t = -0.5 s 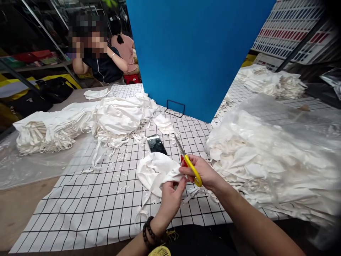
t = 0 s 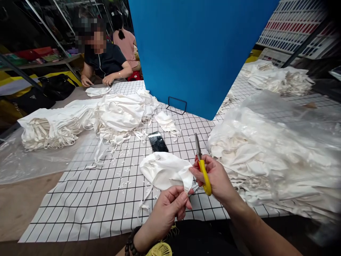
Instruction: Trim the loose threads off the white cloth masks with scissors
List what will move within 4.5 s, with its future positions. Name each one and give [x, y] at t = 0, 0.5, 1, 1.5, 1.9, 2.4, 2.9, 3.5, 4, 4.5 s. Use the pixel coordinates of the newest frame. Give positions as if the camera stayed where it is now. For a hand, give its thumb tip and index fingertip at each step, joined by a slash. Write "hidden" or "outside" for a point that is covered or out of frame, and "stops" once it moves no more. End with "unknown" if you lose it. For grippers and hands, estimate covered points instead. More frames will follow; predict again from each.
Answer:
yellow and red scissors: [202, 168] [202, 173] [209, 187] [209, 198] [210, 198] [211, 199] [213, 186] [212, 177] [212, 174] [215, 168]
white cloth mask: [166, 171] [165, 171] [160, 170] [159, 171] [159, 170] [160, 171] [164, 175] [172, 179] stops
left hand: [187, 192]/[192, 195] [187, 188]/[189, 190] [185, 181]/[188, 185] [186, 187]/[190, 189] [187, 188]/[190, 190] [189, 189]/[192, 194] [203, 194]/[207, 196] [156, 187]/[152, 190] [151, 193]/[154, 193] [154, 193]/[157, 192]
right hand: [189, 169]/[197, 165] [190, 176]/[199, 173] [199, 192]/[208, 182] [199, 205]/[209, 191] [202, 202]/[210, 192] [203, 204]/[213, 195] [202, 177]/[201, 182] [199, 176]/[206, 175] [200, 173]/[206, 172] [207, 168]/[215, 165]

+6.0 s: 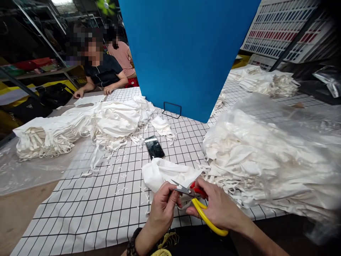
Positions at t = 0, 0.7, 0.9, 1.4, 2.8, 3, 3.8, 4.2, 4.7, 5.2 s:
yellow and red scissors: [199, 201] [200, 204] [199, 205] [200, 207] [214, 196] [207, 194] [232, 185] [250, 196] [223, 190] [201, 226]
smartphone: [155, 147] [155, 147] [155, 147] [155, 147] hidden [137, 156] [72, 193] stops
white cloth mask: [168, 175] [168, 175] [168, 175] [170, 176] [173, 188] [173, 188] [173, 188] [146, 154] [111, 136] hidden
left hand: [177, 191]/[181, 194] [176, 193]/[180, 196] [176, 194]/[180, 197] [177, 195]/[180, 202] unknown
right hand: [188, 211]/[196, 195] [189, 217]/[197, 199] [188, 218]/[196, 200] [188, 212]/[202, 204] [203, 195]/[215, 199] [199, 196]/[209, 198] [223, 182]/[229, 180] [242, 192]/[247, 191] [224, 192]/[225, 186] [201, 230]/[202, 218]

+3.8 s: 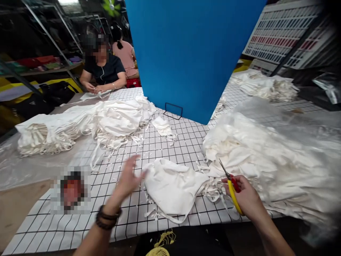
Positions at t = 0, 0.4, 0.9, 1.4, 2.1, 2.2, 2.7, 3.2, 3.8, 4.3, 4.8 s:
yellow and red scissors: [231, 186] [248, 198] [222, 191] [200, 225] [210, 182] [211, 177] [177, 145] [195, 170] [209, 172] [209, 171] [190, 181]
white cloth mask: [172, 186] [146, 154] [114, 134] hidden hidden hidden hidden hidden hidden hidden hidden
white cloth mask: hidden hidden hidden [235, 185] [202, 177] [194, 180] [174, 175] [168, 169] [176, 170] [177, 171] [172, 169]
left hand: [138, 176]/[133, 162] [134, 146]/[133, 144] [198, 172]/[196, 175] [243, 182]/[240, 189] [173, 167]/[174, 173] [170, 174]/[170, 179] [131, 161]/[132, 159] [159, 187]/[170, 193] [170, 191]/[178, 198] [176, 194]/[179, 194] [178, 189]/[179, 194]
right hand: [222, 183]/[228, 182] [240, 194]/[245, 193] [223, 193]/[223, 187] [200, 229]/[200, 218] unknown

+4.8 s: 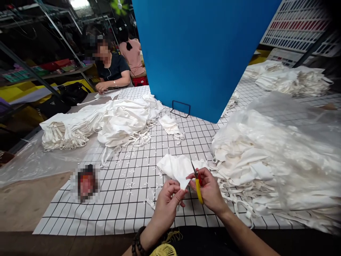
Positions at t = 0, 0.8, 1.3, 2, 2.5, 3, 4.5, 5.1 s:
yellow and red scissors: [198, 182] [204, 197] [201, 196] [203, 198] [201, 198] [212, 173] [186, 178] [199, 194]
white cloth mask: [178, 168] [182, 169] [182, 168] [182, 169] [182, 169] [171, 169] [156, 176] [157, 175]
left hand: [185, 189]/[186, 194] [183, 184]/[184, 189] [183, 185]/[184, 191] [183, 187]/[184, 196] [183, 185]/[184, 193] [148, 177]/[149, 181] [171, 186]/[175, 190] [174, 186]/[179, 190]
right hand: [187, 184]/[194, 179] [197, 202]/[203, 192] [194, 201]/[202, 193] [195, 201]/[205, 196] [194, 199]/[204, 199] [207, 171]/[211, 170] [177, 178]/[183, 172] [193, 200]/[200, 189]

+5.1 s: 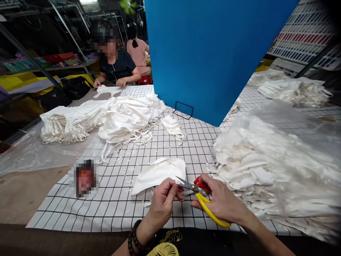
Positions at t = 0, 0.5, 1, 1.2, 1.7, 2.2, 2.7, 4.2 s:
yellow and red scissors: [201, 195] [199, 196] [200, 198] [199, 198] [205, 198] [237, 192] [259, 207] [239, 193]
white cloth mask: [160, 174] [161, 174] [160, 174] [160, 173] [160, 173] [147, 154] [138, 149] [138, 149]
white cloth mask: hidden hidden hidden hidden hidden hidden [225, 180] [230, 186]
left hand: [177, 185]/[182, 190] [179, 189]/[183, 195] [180, 191]/[183, 198] [180, 192]/[182, 200] [177, 186]/[180, 192] [153, 139]/[147, 136] [213, 175]/[212, 174] [232, 187]/[229, 193]
right hand: [196, 201]/[202, 190] [192, 201]/[198, 191] [195, 202]/[202, 196] [195, 204]/[200, 196] [194, 201]/[205, 194] [225, 186]/[234, 186] [244, 196]/[253, 196] [234, 191]/[236, 185]

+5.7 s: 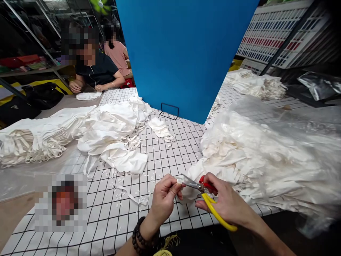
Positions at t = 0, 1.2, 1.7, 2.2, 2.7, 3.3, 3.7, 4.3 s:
yellow and red scissors: [207, 195] [202, 199] [205, 198] [204, 166] [187, 175] [196, 201] [186, 193] [192, 191]
white cloth mask: [193, 179] [193, 181] [193, 183] [164, 181] [160, 187] [152, 185] [155, 186] [158, 186]
left hand: [180, 183]/[184, 190] [182, 188]/[185, 197] [177, 184]/[182, 192] [124, 184]/[125, 193] [155, 192]/[158, 201] [177, 181]/[181, 180] [175, 196]/[180, 199] [171, 192]/[174, 196]
right hand: [201, 200]/[205, 189] [195, 204]/[203, 196] [194, 201]/[207, 194] [198, 166]/[202, 163] [187, 179]/[188, 174] [197, 203]/[196, 197] [179, 194]/[184, 183] [183, 195]/[190, 188]

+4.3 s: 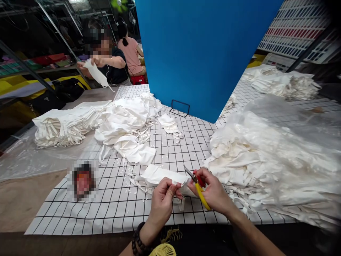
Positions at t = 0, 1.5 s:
yellow and red scissors: [198, 186] [198, 199]
left hand: [176, 184]/[180, 188] [179, 188]/[180, 198]
right hand: [188, 189]/[196, 183] [190, 205]/[200, 195]

